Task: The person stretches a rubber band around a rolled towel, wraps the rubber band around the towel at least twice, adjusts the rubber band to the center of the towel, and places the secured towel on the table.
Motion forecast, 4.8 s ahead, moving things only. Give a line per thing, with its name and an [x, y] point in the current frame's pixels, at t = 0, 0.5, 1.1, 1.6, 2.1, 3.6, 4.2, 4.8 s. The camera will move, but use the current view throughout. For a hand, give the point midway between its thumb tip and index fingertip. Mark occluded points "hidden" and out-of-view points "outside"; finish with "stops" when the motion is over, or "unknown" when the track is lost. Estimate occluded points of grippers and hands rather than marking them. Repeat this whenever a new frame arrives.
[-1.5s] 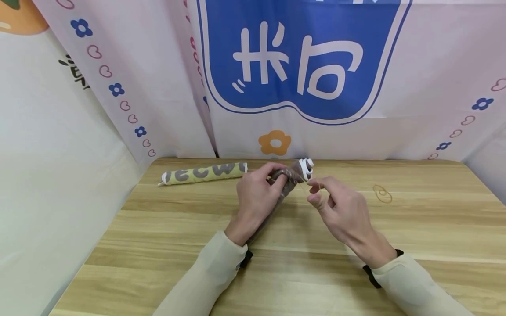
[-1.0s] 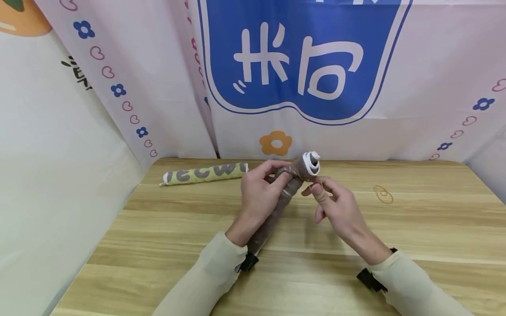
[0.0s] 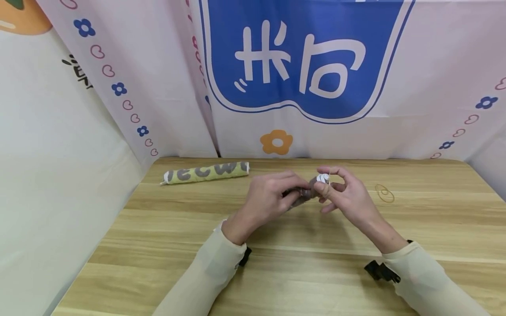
thin yellow rubber band: [326, 182] [315, 192] [313, 196] [309, 188] [306, 182] [303, 183] [304, 178] [309, 176]
left hand: [300, 189] [303, 196] [308, 195] [303, 185] [298, 178] [282, 170] [287, 171] [296, 173]
right hand: [308, 177] [301, 195] [301, 200] [303, 194] [300, 194] [292, 198] [304, 186] [311, 179]

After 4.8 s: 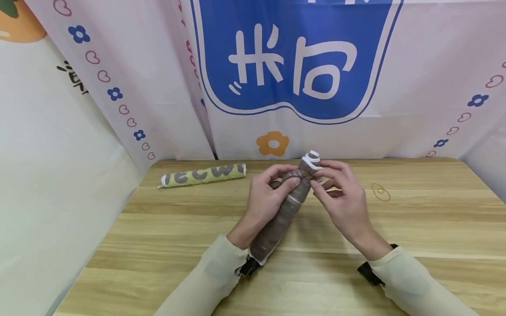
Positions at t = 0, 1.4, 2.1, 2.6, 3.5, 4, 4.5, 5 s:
rolled brown towel with white trim: [285, 211] [299, 237] [301, 237] [300, 236] [314, 236] [316, 239] [310, 237] [302, 233]
thin yellow rubber band: [304, 176] [300, 188] [302, 190] [302, 190] [302, 190] [304, 193] [302, 196] [299, 198]
left hand: [291, 173] [289, 180] [292, 180] [291, 179] [292, 183] [294, 185] [290, 183] [284, 178]
right hand: [306, 180] [298, 191] [300, 194] [300, 193] [299, 190] [304, 197] [303, 205] [301, 208]

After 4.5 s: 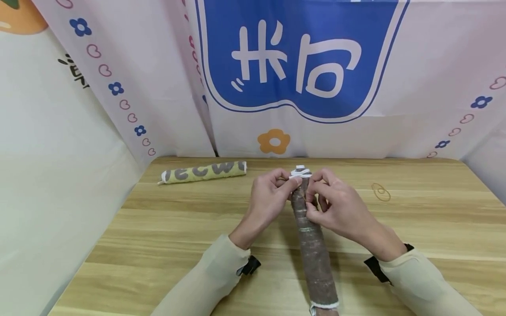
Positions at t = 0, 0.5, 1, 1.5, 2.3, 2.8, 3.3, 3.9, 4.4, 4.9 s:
rolled brown towel with white trim: [311, 236] [303, 232] [303, 232] [304, 235] [303, 235] [298, 233] [294, 230] [299, 233] [302, 238] [303, 239]
left hand: [291, 182] [286, 176] [286, 178] [288, 181] [285, 180] [281, 176] [280, 174] [285, 177] [287, 181] [287, 183]
right hand: [304, 203] [303, 207] [296, 194] [297, 196] [301, 206] [299, 210] [299, 208] [292, 196] [295, 199] [300, 204]

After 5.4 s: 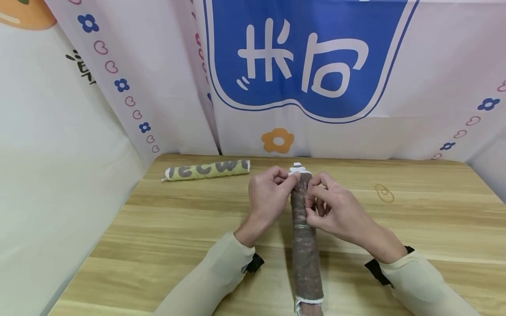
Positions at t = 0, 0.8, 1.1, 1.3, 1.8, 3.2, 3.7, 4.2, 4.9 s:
rolled brown towel with white trim: [305, 235] [302, 229] [305, 230] [308, 228] [305, 229] [296, 230] [289, 225] [300, 223] [302, 219]
thin yellow rubber band: [304, 200] [300, 197] [301, 193] [309, 190] [305, 186] [299, 200] [291, 207] [299, 200] [304, 194]
left hand: [288, 177] [282, 171] [289, 171] [291, 170] [291, 174] [288, 172] [274, 164] [277, 164] [290, 172]
right hand: [304, 209] [301, 206] [303, 197] [309, 195] [305, 190] [301, 207] [294, 219] [301, 205] [305, 195]

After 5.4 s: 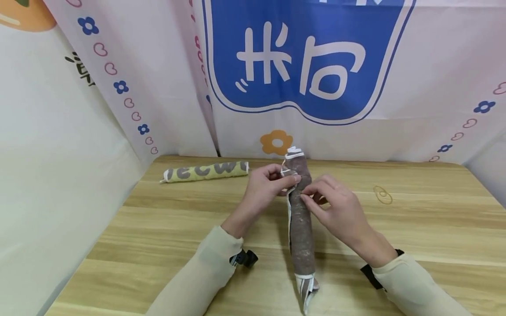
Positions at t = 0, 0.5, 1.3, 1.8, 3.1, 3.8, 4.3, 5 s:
rolled brown towel with white trim: [300, 222] [306, 226] [309, 225] [313, 225] [302, 220] [303, 223] [302, 224] [294, 226]
thin yellow rubber band: [299, 194] [302, 196] [298, 193] [302, 195] [303, 191] [302, 196] [301, 197] [297, 208]
right hand: [296, 196] [300, 197] [297, 193] [300, 196] [301, 194] [300, 197] [299, 198] [296, 211]

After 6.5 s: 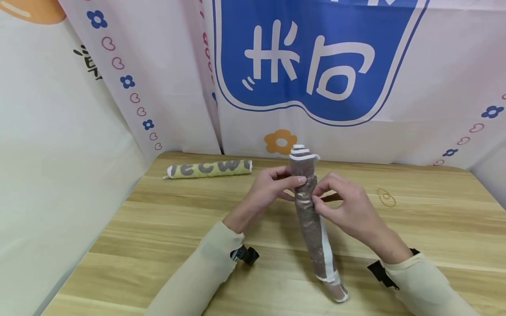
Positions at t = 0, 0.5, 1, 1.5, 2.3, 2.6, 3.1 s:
rolled brown towel with white trim: [311, 219] [309, 218] [308, 224] [293, 217] [308, 206] stops
thin yellow rubber band: [307, 197] [302, 192] [304, 203] [294, 205] [308, 192] stops
left hand: [297, 176] [294, 177] [297, 180] [283, 173] [293, 170] [291, 168] [291, 165]
right hand: [309, 197] [299, 194] [304, 205] [296, 220] [310, 196] [301, 193] [305, 192]

